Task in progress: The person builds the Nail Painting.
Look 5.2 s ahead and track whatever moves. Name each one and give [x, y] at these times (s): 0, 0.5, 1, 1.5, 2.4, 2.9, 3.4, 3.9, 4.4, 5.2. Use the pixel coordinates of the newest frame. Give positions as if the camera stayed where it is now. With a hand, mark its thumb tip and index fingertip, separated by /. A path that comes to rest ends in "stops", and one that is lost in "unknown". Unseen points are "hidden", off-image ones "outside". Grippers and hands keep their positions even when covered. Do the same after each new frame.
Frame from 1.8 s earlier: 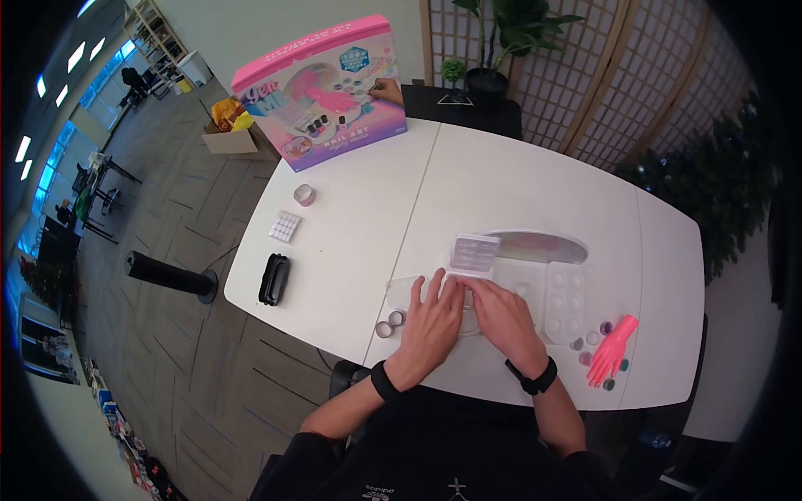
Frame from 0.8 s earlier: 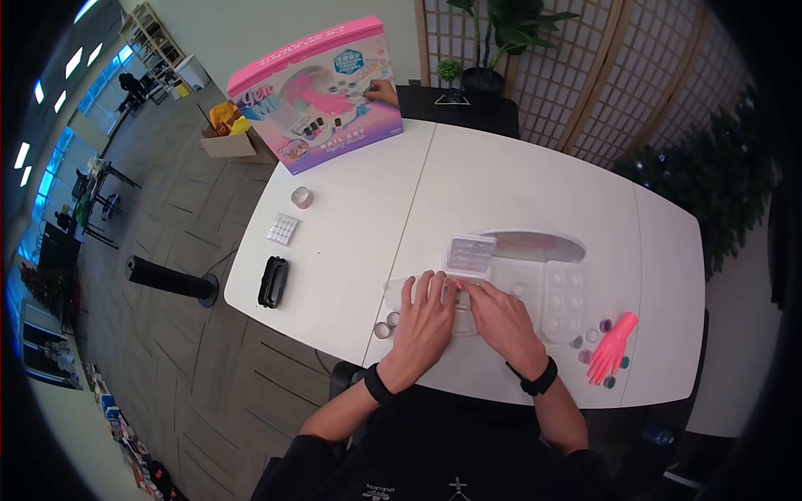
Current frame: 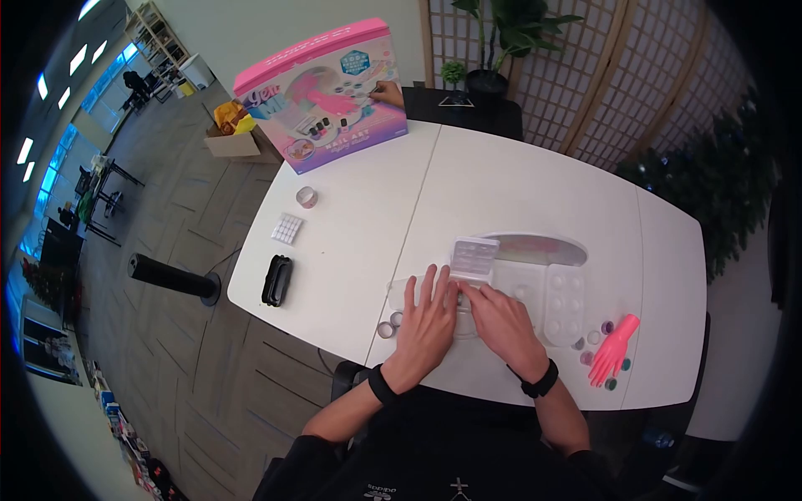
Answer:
white nail sticker roll: [385, 331] [385, 331] [383, 328] [430, 358] [460, 348] [459, 350] [462, 355] [460, 357] [461, 355] [471, 330]
left hand: [441, 313]/[453, 281] [371, 320]/[378, 311] [379, 340]/[377, 331] [422, 372]/[419, 368] [448, 371]/[455, 348] [450, 365]/[452, 357] [459, 373]/[454, 362] [457, 372]/[449, 368] [456, 366]/[456, 357] [455, 355]/[453, 339]
right hand: [477, 304]/[463, 284] [483, 328]/[474, 314] [482, 350]/[476, 338] [452, 371]/[445, 358] [466, 355]/[464, 355] [463, 364]/[466, 356] [467, 359]/[474, 362] [463, 366]/[472, 366] [467, 363]/[477, 355] [471, 336]/[475, 322]

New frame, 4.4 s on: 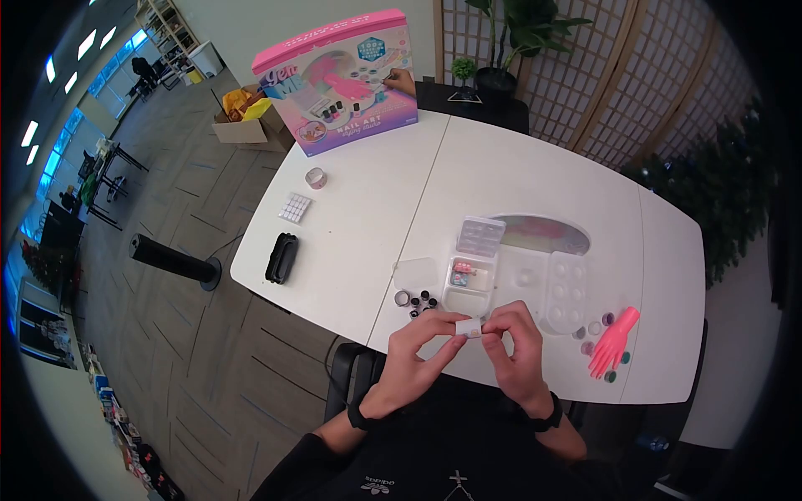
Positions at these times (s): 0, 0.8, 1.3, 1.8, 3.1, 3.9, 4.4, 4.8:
white nail sticker roll: [469, 328] [477, 306] [478, 277] stops
purple nail sticker roll: [402, 299] [402, 299] [402, 299] [402, 299] [451, 327] [456, 321] [459, 327] [460, 328]
left hand: [462, 341]/[462, 332] [461, 332]/[458, 316] [466, 367]/[470, 353] [440, 348]/[444, 337] [429, 339]/[445, 334] [454, 339]/[453, 326] stops
right hand: [473, 338]/[484, 330] [477, 314]/[481, 300] [479, 283]/[485, 277] [481, 280]/[484, 278] [465, 327]/[450, 324] [460, 335]/[466, 330] [466, 332]/[464, 330] [463, 334]/[467, 337]

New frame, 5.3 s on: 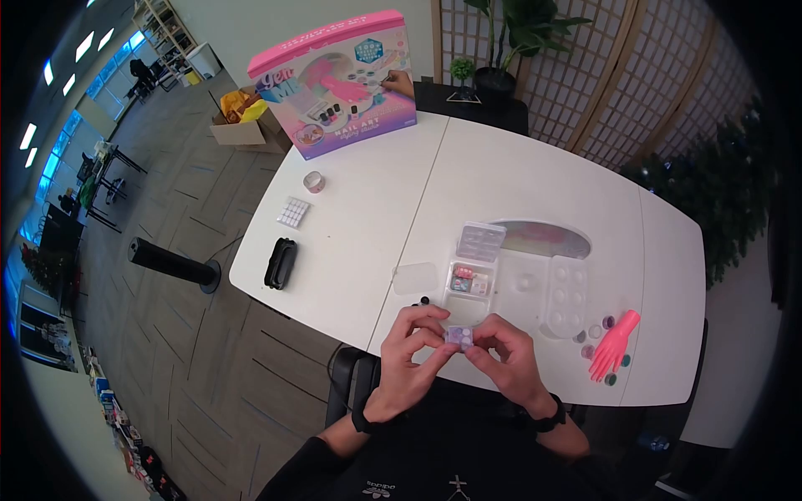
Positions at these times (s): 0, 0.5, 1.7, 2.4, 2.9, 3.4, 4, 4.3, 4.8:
purple nail sticker roll: [459, 337] [464, 340] [489, 299] [480, 276] [478, 276] [477, 277] [478, 276] [480, 275] hidden
clear plastic lid: [415, 278] [415, 278] [415, 278] [415, 278] [415, 278] [415, 277] [415, 271] [435, 269] [471, 275]
left hand: [456, 345]/[447, 345] [464, 361]/[455, 348] [477, 325]/[473, 298] [478, 344]/[481, 331] [416, 307]/[427, 301] [402, 299]/[401, 266] [407, 291]/[399, 245] [429, 291]/[428, 243] [455, 290]/[460, 251]
right hand: [464, 350]/[465, 346] [473, 339]/[471, 346] [489, 311]/[494, 294] [485, 284]/[488, 277] [484, 282]/[486, 278] [483, 282]/[487, 278] [479, 286]/[486, 282] [482, 288]/[489, 272] [484, 299]/[490, 262]

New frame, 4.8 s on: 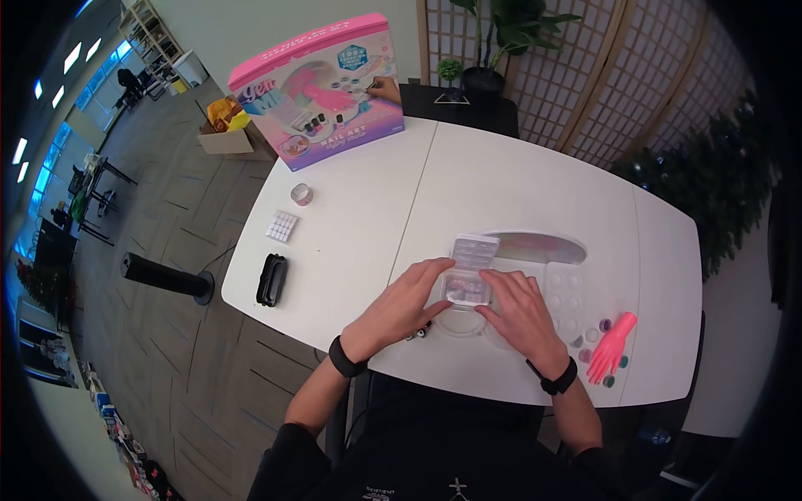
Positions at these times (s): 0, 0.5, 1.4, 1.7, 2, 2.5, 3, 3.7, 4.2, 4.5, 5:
purple nail polish bottle: [408, 335] [408, 335] [408, 335] [408, 335] [408, 335] [407, 335] [433, 340] [452, 315] stops
left hand: [448, 304]/[453, 264] [438, 309]/[450, 283] [434, 305]/[444, 286] [415, 309]/[421, 292] [409, 329]/[406, 313] [409, 345]/[407, 332] [432, 342]/[435, 328] [452, 323]/[454, 306] [414, 328]/[418, 311] [411, 328]/[407, 312] [401, 327]/[399, 310]
right hand: [479, 311]/[484, 274] [480, 311]/[484, 281] [479, 310]/[482, 277] [479, 310]/[482, 278] [477, 315]/[478, 291] [466, 340]/[463, 323] [482, 342]/[480, 326] [495, 345]/[493, 332] [464, 348]/[461, 336] [431, 334]/[436, 321] [436, 334]/[443, 323]

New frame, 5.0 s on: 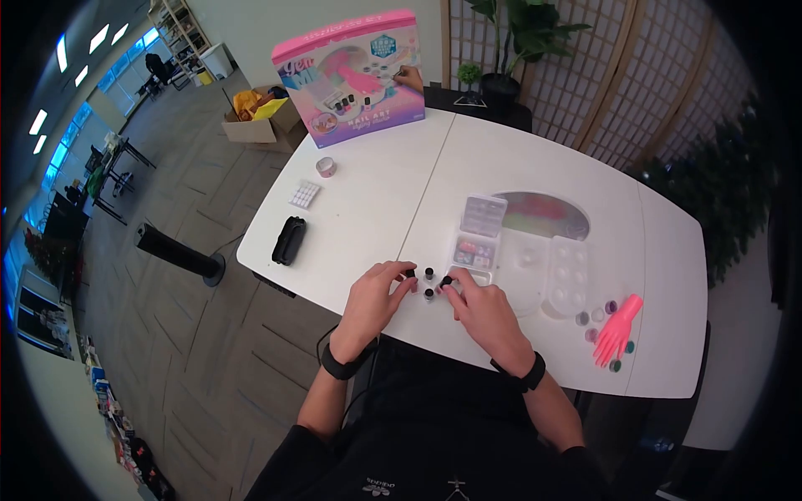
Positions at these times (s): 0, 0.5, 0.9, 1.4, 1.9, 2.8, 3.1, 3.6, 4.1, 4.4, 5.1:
hot pink nail polish bottle: [410, 277] [456, 304] [475, 309] [484, 314] [473, 274] stops
light pink nail polish bottle: [445, 283] [488, 303] [504, 305] [513, 308] [500, 319] [470, 316] stops
teal nail polish bottle: [429, 294] [429, 294] [429, 294] [429, 294] [429, 294] [429, 294] [429, 294] [429, 294] [435, 304] [466, 324] [544, 322]
left hand: [412, 282]/[411, 266] [457, 293]/[459, 279] [473, 293]/[474, 283] [484, 300]/[486, 288] [477, 281]/[476, 267] [424, 290]/[429, 264] [424, 308]/[421, 271] [427, 305]/[423, 288] [433, 311]/[427, 298] [465, 331]/[459, 313] [434, 287]/[429, 268]
right hand: [446, 290]/[453, 282] [495, 289]/[496, 290] [516, 296]/[508, 293] [522, 299]/[512, 297] [502, 321]/[503, 313] [463, 321]/[478, 319] [461, 321]/[477, 314] [474, 325]/[484, 311] [481, 332]/[485, 317] [460, 348]/[475, 323] [535, 334]/[546, 315]

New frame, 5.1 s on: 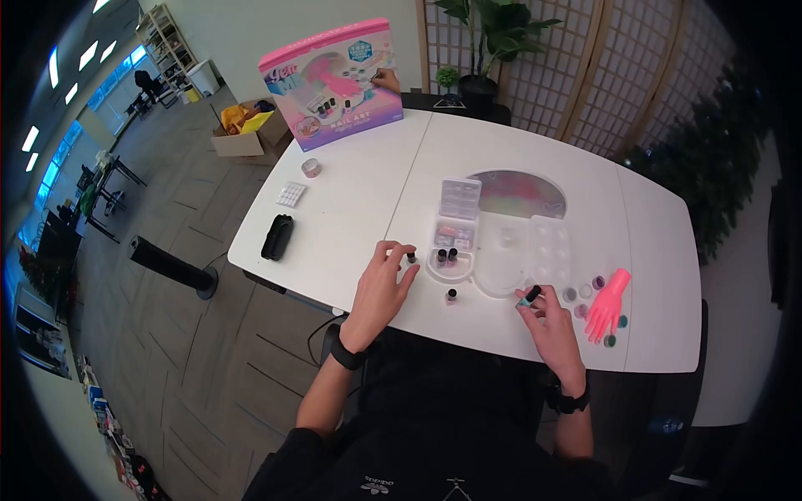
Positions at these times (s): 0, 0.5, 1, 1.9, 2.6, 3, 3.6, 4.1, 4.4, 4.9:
light pink nail polish bottle: [451, 296] [451, 296] [451, 296] [451, 296] [451, 296] [452, 293] [456, 292] [440, 286] [427, 283] [438, 283]
teal nail polish bottle: [529, 297] [544, 309] [553, 314] hidden [552, 315] stops
green glitter nail polish bottle: [411, 258] [409, 255] [437, 250] [466, 253] stops
left hand: [416, 267]/[410, 250] [415, 260]/[409, 250] [445, 253]/[435, 244] [459, 260]/[473, 250] [436, 266]/[450, 247] [429, 299]/[438, 280] [451, 313]/[451, 284] [442, 297]/[441, 280] [428, 294]/[428, 275] [435, 303]/[438, 276]
right hand: [521, 309]/[530, 289] [541, 321]/[546, 301] [550, 324]/[557, 310] [527, 322]/[538, 292] [450, 302]/[461, 288] [460, 294]/[460, 283] [453, 290]/[465, 285] [458, 289]/[469, 287] [481, 318]/[486, 314] [573, 310]/[574, 307]

